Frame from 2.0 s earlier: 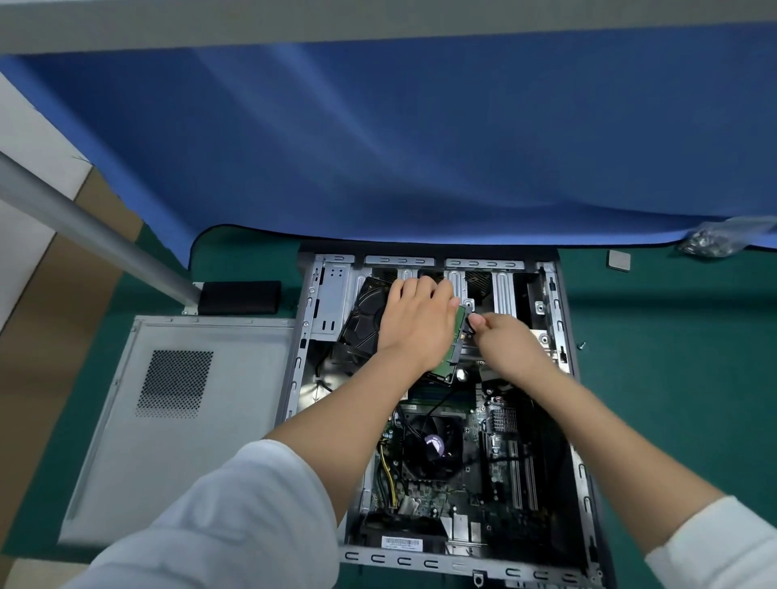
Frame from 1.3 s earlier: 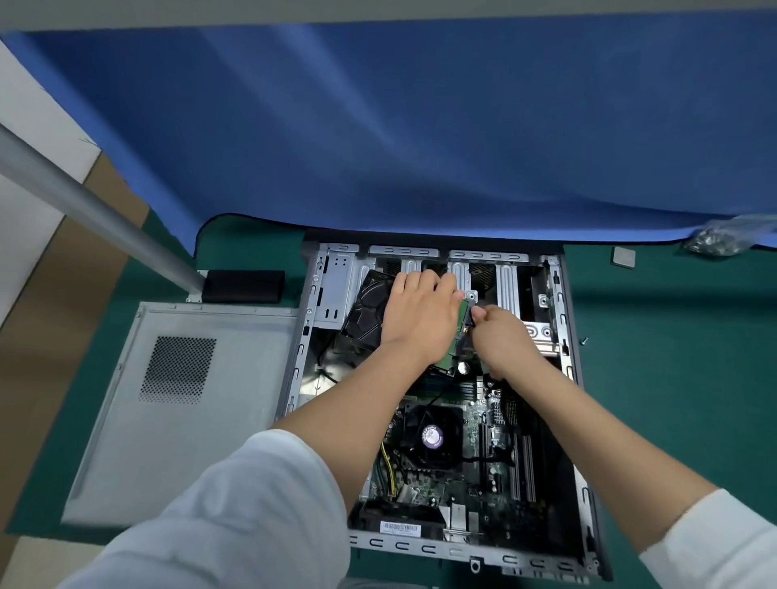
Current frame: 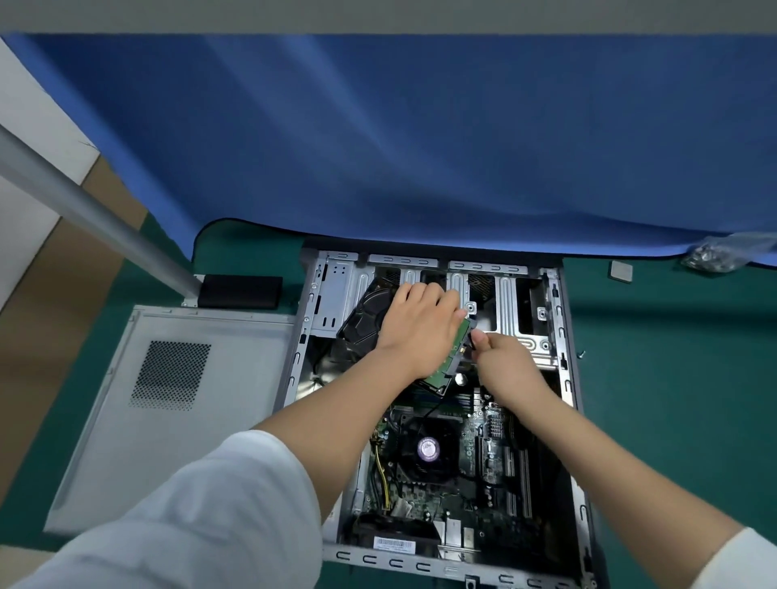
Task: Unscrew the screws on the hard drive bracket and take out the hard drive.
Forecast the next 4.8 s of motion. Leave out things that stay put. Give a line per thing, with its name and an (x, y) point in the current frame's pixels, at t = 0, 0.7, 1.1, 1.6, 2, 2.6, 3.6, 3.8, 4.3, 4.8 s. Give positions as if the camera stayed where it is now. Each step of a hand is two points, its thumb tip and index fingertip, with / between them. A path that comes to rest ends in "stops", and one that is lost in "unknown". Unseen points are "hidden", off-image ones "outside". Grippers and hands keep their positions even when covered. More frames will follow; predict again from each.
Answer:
hard drive with green circuit board: (401, 334) (404, 336) (406, 331) (408, 334) (390, 335) (324, 311) (214, 365) (231, 372) (182, 361) (163, 355)
black SATA cable: (447, 393) (449, 398) (495, 387) (477, 392) (462, 396) (441, 402) stops
left hand: (455, 303)/(445, 307) (461, 307)/(450, 310) (463, 309)/(452, 313) (359, 340)/(362, 311) (328, 365)/(335, 342) (292, 314)/(307, 300) (242, 359)/(183, 349) (259, 376)/(201, 355) (216, 360)/(156, 342) (199, 349)/(141, 339)
right hand: (472, 331)/(470, 359) (476, 332)/(479, 363) (501, 355)/(498, 374) (417, 359)/(446, 294) (395, 379)/(418, 288) (336, 312)/(367, 289) (292, 324)/(313, 286) (294, 322)/(315, 286) stops

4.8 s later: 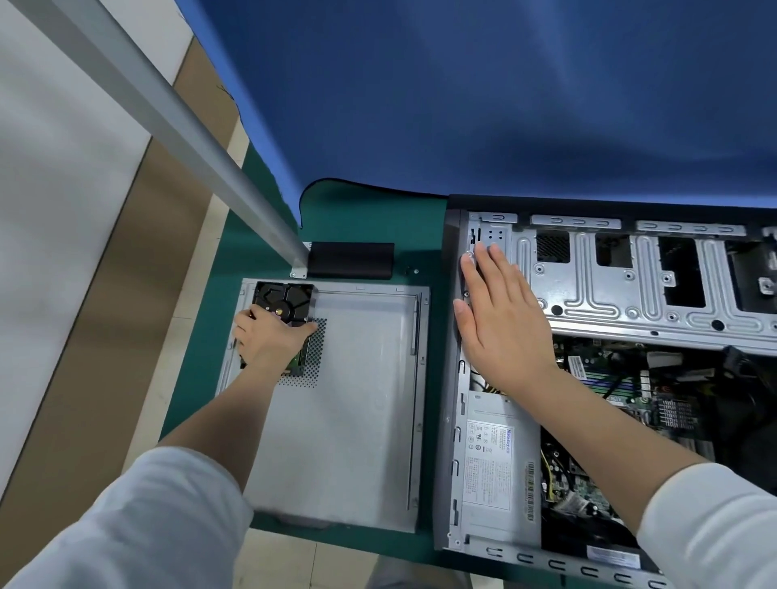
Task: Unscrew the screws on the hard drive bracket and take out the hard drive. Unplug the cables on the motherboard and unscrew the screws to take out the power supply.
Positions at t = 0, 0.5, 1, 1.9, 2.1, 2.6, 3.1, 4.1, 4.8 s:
black SATA cable: (622, 381) (622, 381) (622, 381) (622, 381) (622, 381) (622, 381) (679, 409) (643, 428) (613, 407)
left hand: (315, 323)/(255, 311) (390, 349)/(380, 342) (405, 386)/(408, 376) (421, 384)/(423, 373) (427, 350)/(432, 356) (493, 356)/(462, 307) (533, 388)/(513, 404) (611, 378)/(600, 411) (635, 419)/(613, 419)
right hand: (459, 297)/(471, 256) (459, 297)/(471, 255) (458, 300)/(469, 254) (457, 300)/(467, 257) (460, 303)/(466, 256) (649, 404)/(627, 380) (742, 437)/(703, 387) (774, 410)/outside (628, 412)/(613, 365)

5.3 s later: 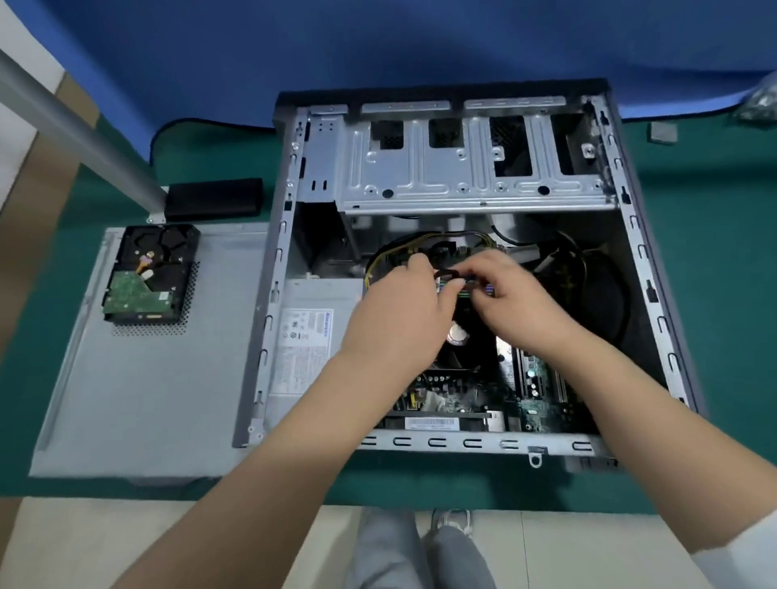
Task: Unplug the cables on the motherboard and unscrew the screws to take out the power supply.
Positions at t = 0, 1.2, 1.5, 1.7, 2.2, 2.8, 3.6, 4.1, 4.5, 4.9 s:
left hand: (452, 275)/(424, 267) (406, 312)/(406, 281) (408, 311)/(409, 282) stops
right hand: (477, 289)/(447, 269) (446, 241)/(452, 239) (447, 248)/(451, 236) (451, 245)/(456, 237) (450, 248)/(463, 245) (452, 246)/(452, 232) (455, 246)/(455, 230) (463, 248)/(458, 240) (461, 251)/(459, 235) (453, 249)/(457, 236)

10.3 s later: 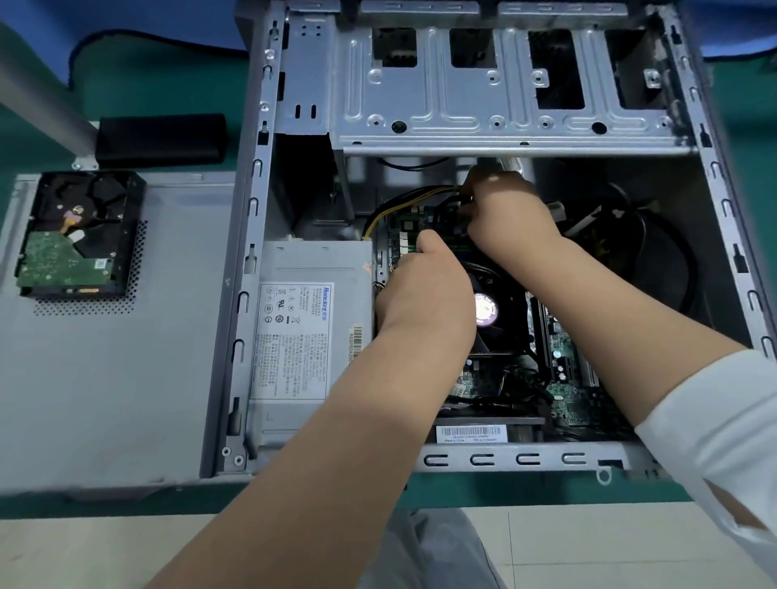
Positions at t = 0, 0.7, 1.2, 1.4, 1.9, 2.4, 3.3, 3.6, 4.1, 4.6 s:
black SATA cable: (463, 243) (462, 241) (459, 240) (460, 240) (461, 242) (456, 243) (456, 241) (449, 240) (512, 251) (430, 25)
left hand: (422, 280)/(421, 251) (426, 277)/(420, 245) (431, 270)/(419, 247) (429, 276)/(421, 244) (427, 281)/(419, 247) (427, 277)/(419, 245) (424, 280)/(419, 246) (425, 282)/(417, 249) (484, 241)/(486, 213) outside/(404, 34)
right hand: (472, 214)/(470, 192) (470, 203)/(473, 189) (470, 206)/(467, 189) (472, 200)/(472, 192) (472, 213)/(469, 189) (460, 207)/(467, 186) (468, 205)/(465, 190) (457, 205)/(463, 189) (534, 222)/(536, 233) outside/(543, 20)

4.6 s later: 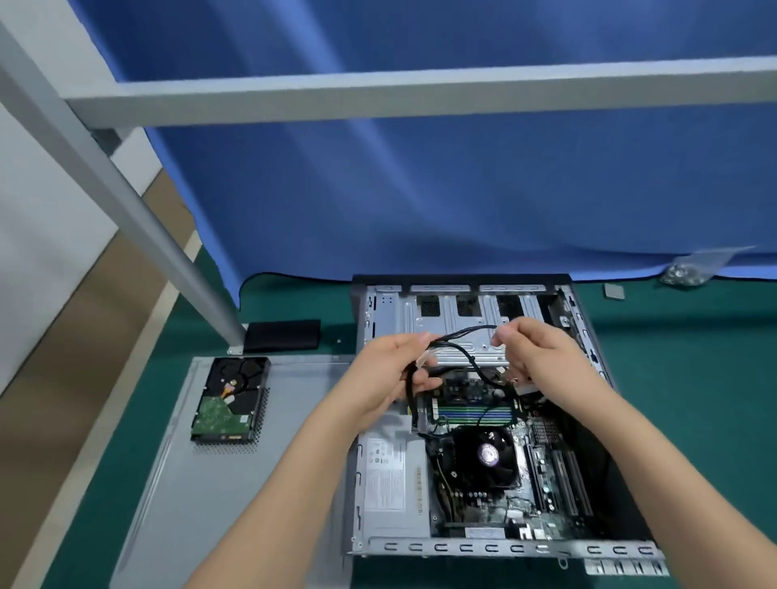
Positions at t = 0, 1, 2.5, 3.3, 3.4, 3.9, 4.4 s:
black SATA cable: (452, 344) (428, 314) (421, 310) (357, 293) (315, 291) (334, 385) (339, 386)
left hand: (429, 337)/(441, 342) (429, 340)/(439, 337) (437, 321)/(394, 293) (410, 287)/(360, 280) (354, 283)/(325, 282) (347, 378)/(320, 373) (327, 378)/(308, 374)
right hand: (497, 327)/(491, 347) (490, 361)/(471, 352) (451, 317)/(434, 325) (372, 326)/(355, 291) (346, 332)/(343, 297) (380, 362)/(378, 323) (385, 361)/(381, 327)

